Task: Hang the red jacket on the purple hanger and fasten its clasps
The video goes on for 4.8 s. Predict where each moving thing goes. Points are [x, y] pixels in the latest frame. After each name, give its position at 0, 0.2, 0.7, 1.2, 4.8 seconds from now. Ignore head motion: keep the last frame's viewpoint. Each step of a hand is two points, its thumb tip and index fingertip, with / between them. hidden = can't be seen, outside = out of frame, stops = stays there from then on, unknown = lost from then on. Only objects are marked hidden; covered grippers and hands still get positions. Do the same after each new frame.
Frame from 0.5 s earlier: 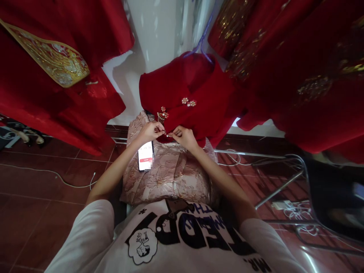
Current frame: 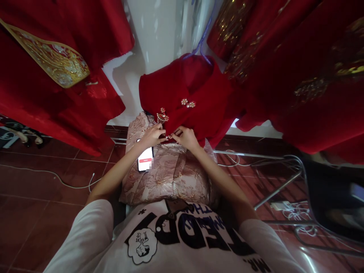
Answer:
red jacket with jeweled clasps: [188, 100] [188, 100] [188, 100] [188, 101] [196, 112]
pink brocade dress: [172, 171] [172, 171] [172, 171] [172, 171] [175, 159]
left hand: [166, 139]/[166, 137] [167, 137]/[166, 137] [172, 139]/[169, 128] [165, 115]/[164, 117] [147, 115]/[148, 109]
right hand: [172, 135]/[173, 135] [170, 139]/[172, 136] [171, 139]/[174, 135] [175, 145]/[177, 141] [228, 119]/[229, 114]

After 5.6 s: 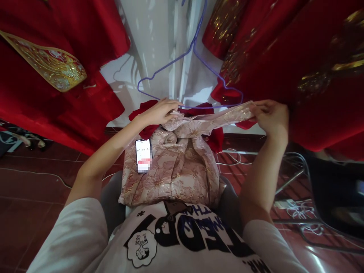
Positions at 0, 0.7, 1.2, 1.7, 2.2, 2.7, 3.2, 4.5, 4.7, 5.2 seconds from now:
red jacket with jeweled clasps: [192, 111] [192, 111] [192, 111] [192, 111] [146, 124] [145, 123] [145, 109] [180, 94] [187, 98] [184, 99]
pink brocade dress: [173, 159] [175, 159] [173, 157] [173, 156] [174, 158] [173, 158] [174, 160] [172, 172] stops
left hand: [176, 116]/[178, 116] [176, 109]/[177, 108] [132, 87]/[132, 94] [143, 77]/[142, 83] [144, 112]/[141, 102] [144, 108]/[144, 107] [135, 52]/[129, 70] [163, 78]/[154, 81] [163, 78]/[153, 82] [165, 87]/[157, 89]
right hand: [249, 110]/[249, 106] [228, 87]/[225, 85] [223, 85]/[223, 79] [223, 84]/[223, 84] [223, 83]/[222, 83] [223, 83]/[222, 84] [217, 94]/[224, 98] unknown

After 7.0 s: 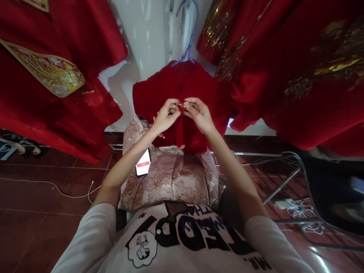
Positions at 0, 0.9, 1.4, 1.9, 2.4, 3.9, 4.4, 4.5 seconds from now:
left hand: [178, 112]/[178, 104] [172, 107]/[175, 107] [176, 112]/[176, 110] [175, 112]/[176, 111] [174, 112]/[176, 114] [185, 127]/[185, 127] [166, 134]/[163, 133] [162, 132]/[162, 132]
right hand: [185, 104]/[184, 101] [180, 107]/[181, 104] [179, 106]/[180, 103] [176, 109]/[180, 103] [176, 112]/[181, 104] [190, 116]/[197, 108] [162, 130]/[170, 126] [162, 128]/[169, 126]

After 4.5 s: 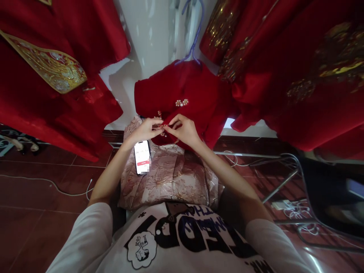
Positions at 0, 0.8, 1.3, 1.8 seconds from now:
left hand: [163, 131]/[164, 131] [161, 120]/[162, 116] [164, 135]/[164, 133] [163, 139]/[164, 140]
right hand: [164, 126]/[171, 125] [164, 118]/[170, 118] [177, 134]/[176, 134] [170, 143]/[174, 141]

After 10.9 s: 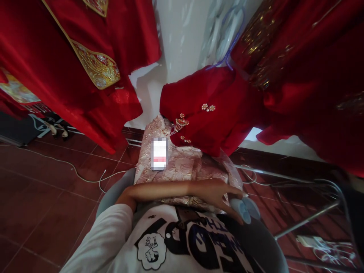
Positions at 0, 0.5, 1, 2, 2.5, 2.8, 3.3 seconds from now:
small blue-gray container: [243, 209] [243, 208] [235, 185] [236, 181] [235, 184] [251, 233] hidden
left hand: [242, 229]/[236, 208] [240, 226]/[234, 205] [238, 201]/[231, 184] [239, 196]/[230, 180] unknown

